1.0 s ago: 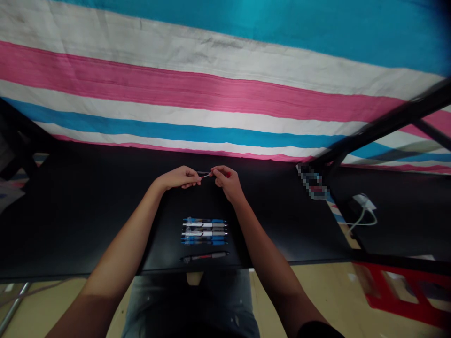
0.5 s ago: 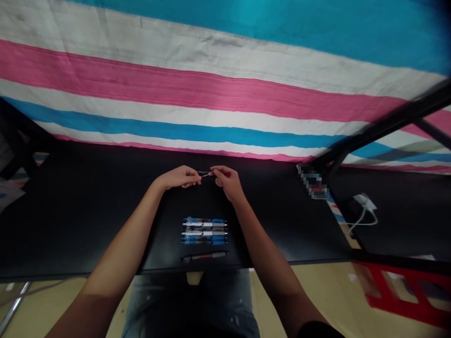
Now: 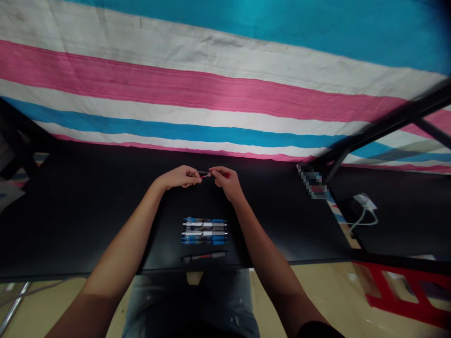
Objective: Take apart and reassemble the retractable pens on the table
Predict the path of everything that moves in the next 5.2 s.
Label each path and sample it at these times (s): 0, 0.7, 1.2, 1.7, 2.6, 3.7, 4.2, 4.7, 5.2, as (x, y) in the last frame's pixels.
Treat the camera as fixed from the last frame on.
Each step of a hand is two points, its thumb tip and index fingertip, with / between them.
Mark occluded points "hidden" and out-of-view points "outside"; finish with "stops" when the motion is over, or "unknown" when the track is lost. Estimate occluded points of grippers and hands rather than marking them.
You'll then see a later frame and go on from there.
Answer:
right hand: (212, 172)/(209, 170) (211, 172)/(209, 171) (214, 169)/(210, 168) (220, 165)/(215, 162) (221, 167)/(220, 163) (220, 169)/(219, 163) (219, 168)/(219, 162) (219, 167)/(218, 163) (219, 168)/(216, 168)

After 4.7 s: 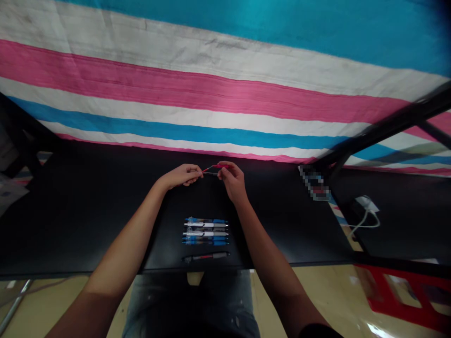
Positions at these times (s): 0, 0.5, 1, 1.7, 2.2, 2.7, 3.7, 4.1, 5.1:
left hand: (203, 175)/(202, 178) (204, 177)/(206, 182) (206, 176)/(206, 182) (203, 175)/(201, 180) (204, 173)/(202, 179) (203, 171)/(202, 178) (198, 176)/(201, 171) (198, 174)/(198, 168) (197, 171)/(197, 171)
right hand: (221, 168)/(220, 163) (220, 169)/(218, 168) (217, 169)/(213, 170) (224, 164)/(221, 166) stops

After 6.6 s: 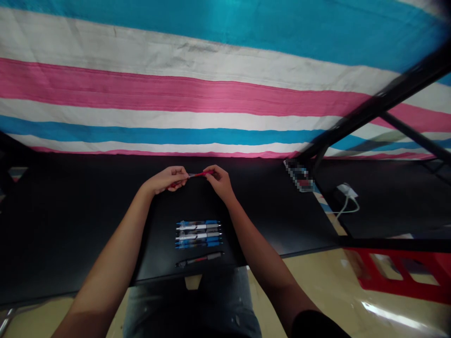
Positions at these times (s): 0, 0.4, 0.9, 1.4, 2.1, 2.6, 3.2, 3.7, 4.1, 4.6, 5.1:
left hand: (190, 177)/(185, 179) (190, 180)/(187, 180) (192, 181)/(189, 182) (193, 182)/(188, 184) (193, 183)/(189, 184) (194, 184)/(193, 182) (195, 182)/(191, 183) (194, 181)/(191, 181) (194, 176)/(191, 181) (194, 175)/(193, 184) (197, 187)/(196, 187)
right hand: (206, 174)/(204, 173) (204, 175)/(202, 174) (196, 179)/(197, 176) (197, 179)/(198, 176) (198, 178)/(200, 182) (198, 178)/(203, 188) (281, 165)/(288, 160) (295, 180)/(306, 175) (298, 187)/(309, 186) (263, 175)/(264, 170) (199, 184)/(195, 182)

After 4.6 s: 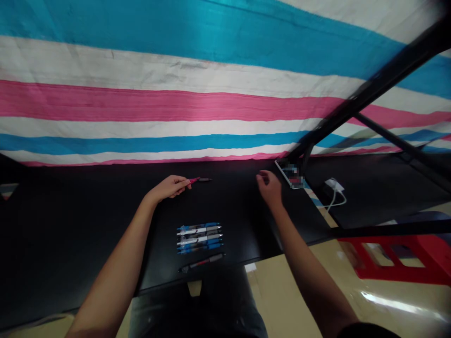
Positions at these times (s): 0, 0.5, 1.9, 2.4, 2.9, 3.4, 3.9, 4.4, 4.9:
red retractable pen: (186, 183) (190, 189) (171, 179) (170, 180) (172, 180) stops
left hand: (192, 181)/(190, 189) (195, 192)/(194, 192) (149, 167)/(159, 176) (150, 169)/(158, 176) (151, 169)/(159, 175) (151, 169)/(158, 175) (151, 169)/(159, 176) stops
right hand: (257, 176)/(258, 172) (197, 189)/(193, 187) (217, 179)/(215, 170) (221, 170)/(216, 170) (221, 175)/(217, 173) stops

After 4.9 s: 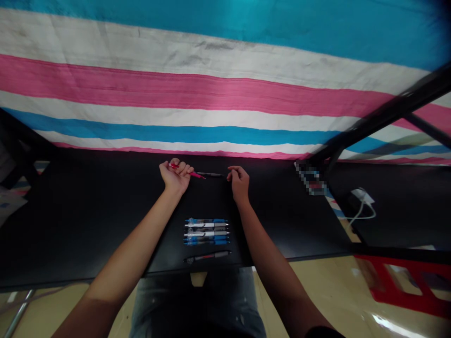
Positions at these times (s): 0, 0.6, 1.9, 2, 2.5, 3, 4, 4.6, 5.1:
red retractable pen: (186, 172) (185, 171) (184, 171) (185, 171) (183, 170) (203, 173) stops
left hand: (168, 158)/(173, 166) (166, 158)/(172, 167) (163, 157)/(172, 168) (163, 157)/(172, 168) (164, 156)/(172, 166) (193, 155)/(194, 165) (191, 177)/(190, 176) (193, 175)/(193, 170) (192, 172)/(192, 173)
right hand: (233, 171)/(228, 170) (233, 170)/(228, 169) (232, 170)/(228, 169) (232, 170)/(228, 169) (229, 171)/(225, 171) (211, 178)/(207, 178) (217, 179)/(216, 178) (208, 206)/(208, 202) (211, 220)/(209, 217)

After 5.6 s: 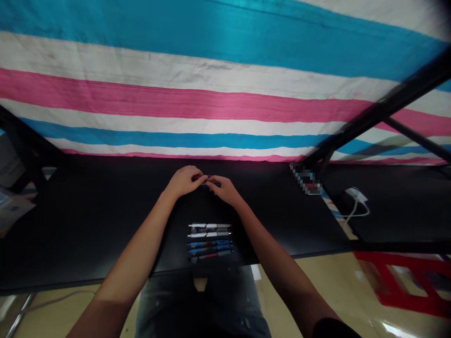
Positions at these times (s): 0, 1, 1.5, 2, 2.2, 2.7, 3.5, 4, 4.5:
left hand: (206, 177)/(204, 179) (204, 188)/(205, 187) (201, 187)/(202, 185) stops
right hand: (207, 183)/(206, 185) (213, 184)/(215, 186) (209, 186)/(211, 181) (210, 185)/(211, 183) (209, 184)/(211, 180) (209, 183)/(212, 182) (222, 171)/(221, 174) (229, 169)/(229, 174) (212, 179)/(212, 180)

